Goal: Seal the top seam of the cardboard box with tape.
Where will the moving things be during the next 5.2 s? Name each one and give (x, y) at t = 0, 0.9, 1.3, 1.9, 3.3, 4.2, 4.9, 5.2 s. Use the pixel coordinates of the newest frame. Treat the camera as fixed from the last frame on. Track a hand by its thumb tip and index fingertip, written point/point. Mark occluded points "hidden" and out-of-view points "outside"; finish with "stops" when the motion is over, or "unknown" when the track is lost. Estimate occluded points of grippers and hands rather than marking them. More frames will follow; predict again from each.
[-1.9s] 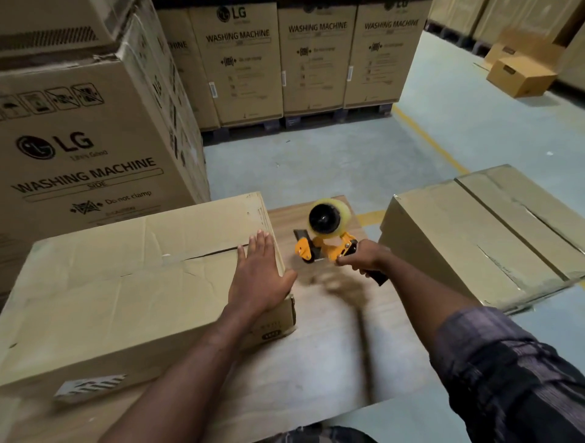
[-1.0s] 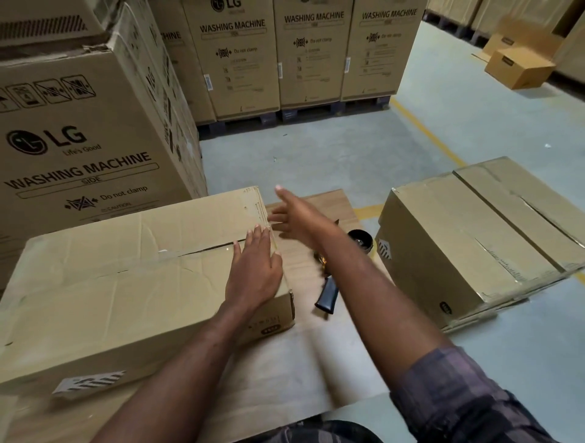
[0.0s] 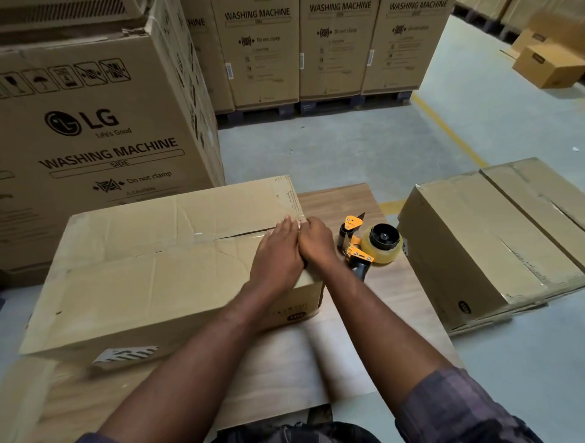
brown cardboard box: (178, 265) (178, 265) (178, 265) (183, 263) (136, 248) (225, 255) (229, 251) (229, 251)
left hand: (297, 241)/(294, 214) (155, 263)/(165, 245) (125, 272)/(136, 247) (73, 283)/(52, 251) (36, 303)/(19, 289) (187, 350)/(167, 340) (236, 357)/(232, 323) (234, 359)/(236, 317)
right hand: (303, 221)/(297, 229) (230, 245)/(253, 223) (146, 270)/(160, 243) (63, 290)/(97, 257) (90, 358)/(69, 315) (241, 342)/(228, 301) (287, 338)/(275, 339) (338, 332)/(329, 326)

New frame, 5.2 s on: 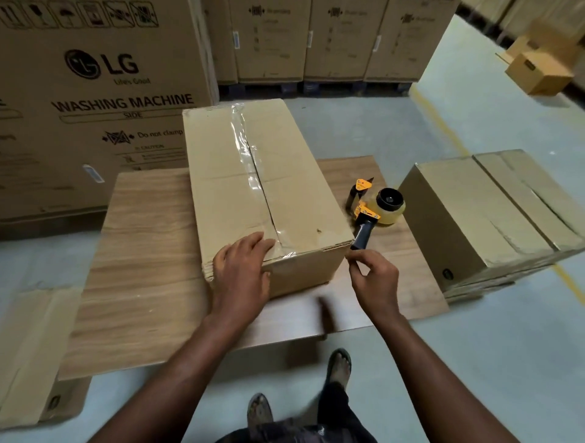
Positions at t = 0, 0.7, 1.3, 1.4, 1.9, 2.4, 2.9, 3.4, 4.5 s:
orange and black tape dispenser: (373, 208) (373, 208) (375, 211) (377, 212) (396, 149) (292, 215) (242, 247) (240, 239) (250, 233)
left hand: (267, 276)/(271, 240) (378, 228)/(372, 216) (386, 242)/(384, 239) (394, 241)/(391, 238) (380, 203)/(389, 202) (243, 245)/(259, 245) (198, 292)/(205, 301) (187, 279)/(198, 281) (189, 262)/(202, 280)
right hand: (355, 262)/(348, 255) (372, 232)/(372, 236) (367, 221)/(364, 233) (372, 221)/(368, 235) (389, 174)/(389, 185) (292, 259)/(303, 260) (258, 297)/(267, 273) (263, 274)/(270, 253) (269, 264)/(274, 237)

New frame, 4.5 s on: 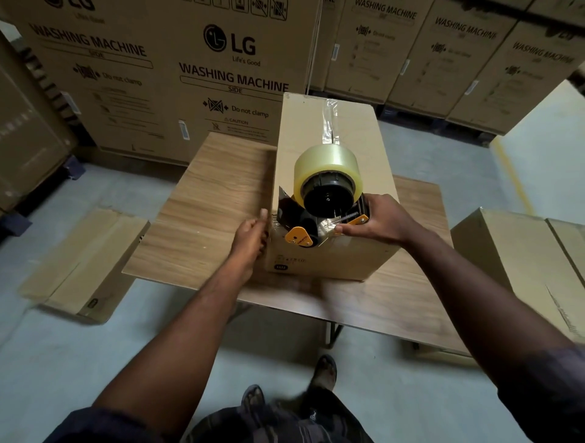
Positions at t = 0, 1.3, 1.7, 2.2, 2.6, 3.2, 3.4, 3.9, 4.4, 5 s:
orange and black tape dispenser: (322, 201) (377, 214) (381, 220) (430, 225) (429, 226) (445, 234) (445, 235) (449, 240) (407, 280) (443, 265)
left hand: (262, 209)/(267, 227) (311, 234)/(312, 220) (331, 248)/(326, 219) (341, 249)/(336, 221) (366, 256)/(376, 225) (390, 260)/(397, 225) (382, 262)/(394, 228) (386, 259)/(395, 232) (396, 258)/(394, 229) (409, 255)/(390, 238)
right hand: (335, 227)/(341, 211) (389, 240)/(388, 226) (394, 247)/(401, 228) (432, 250)/(440, 239) (434, 251)/(434, 234) (447, 258)/(451, 245) (445, 260)/(456, 250) (450, 266)/(465, 263) (429, 300)/(435, 298) (450, 268)/(455, 290)

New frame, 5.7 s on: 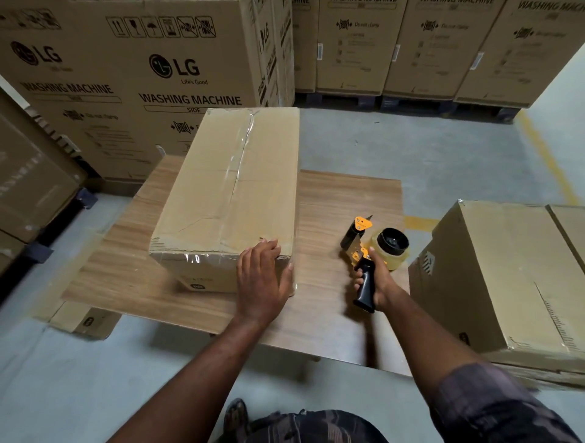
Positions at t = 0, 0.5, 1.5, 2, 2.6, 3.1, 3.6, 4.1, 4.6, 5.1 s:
brown cardboard box: (232, 192) (232, 192) (232, 192) (232, 192) (232, 192) (232, 192) (232, 192) (232, 192) (231, 196) (194, 207)
left hand: (288, 263)/(277, 251) (283, 264)/(277, 251) (260, 259)/(263, 249) (244, 262)/(250, 248) (218, 270)/(226, 246) (171, 258)/(171, 241) (158, 260)/(144, 241) (157, 271)/(147, 248) (168, 242)/(175, 218) (174, 282)/(171, 253)
right hand: (368, 248)/(360, 270) (355, 250)/(341, 266) (286, 259)/(275, 235) (270, 257)/(265, 248) (243, 266)/(245, 250) (196, 255)/(207, 243) (153, 253)/(174, 244) (160, 260)/(174, 242) (220, 262)/(262, 235) (247, 234)/(280, 212)

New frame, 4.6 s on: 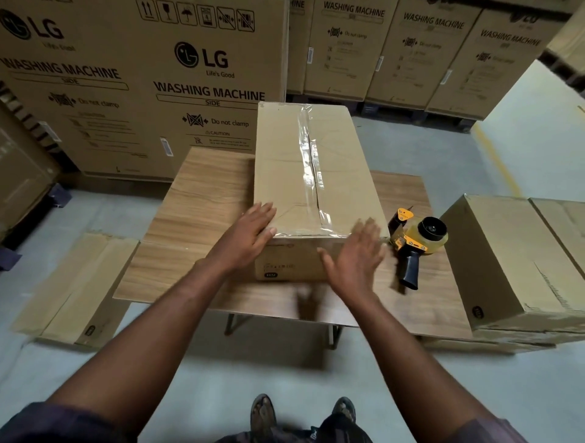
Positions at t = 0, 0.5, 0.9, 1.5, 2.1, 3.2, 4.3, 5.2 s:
brown cardboard box: (314, 185) (284, 195) (286, 205) (283, 190) (278, 180) (276, 184) (298, 189) (298, 189)
left hand: (273, 228)/(273, 206) (301, 263)/(283, 238) (298, 260)/(297, 250) (305, 231)/(300, 213) (198, 189)/(194, 177) (222, 209)/(221, 193) (368, 269)/(375, 246) (415, 252)/(416, 257)
right hand: (322, 246)/(361, 220) (352, 219)/(370, 199) (304, 273)/(322, 236) (367, 240)/(360, 216) (330, 201)/(350, 187) (245, 245)/(248, 208) (363, 250)/(361, 235) (406, 249)/(400, 257)

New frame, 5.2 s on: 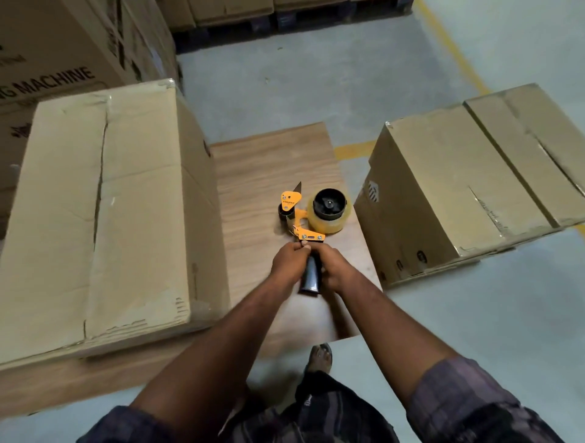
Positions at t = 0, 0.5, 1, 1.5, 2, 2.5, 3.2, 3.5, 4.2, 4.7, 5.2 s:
orange and black tape dispenser: (311, 222) (292, 207) (138, 186) outside outside outside outside outside outside (68, 323) (135, 306)
left hand: (308, 248)/(313, 252) (287, 228)/(298, 230) (23, 224)/(91, 230) outside outside outside (15, 348)/(31, 343) (18, 342)/(27, 339) outside (44, 369)/(51, 331) (64, 374)/(56, 327)
right hand: (298, 246)/(298, 253) (280, 224)/(286, 246) (135, 227)/(153, 255) outside/(17, 342) outside/(5, 346) outside/(40, 353) (0, 365)/(64, 330) outside/(20, 349) (27, 374)/(36, 364) (96, 362)/(137, 332) (161, 344)/(195, 318)

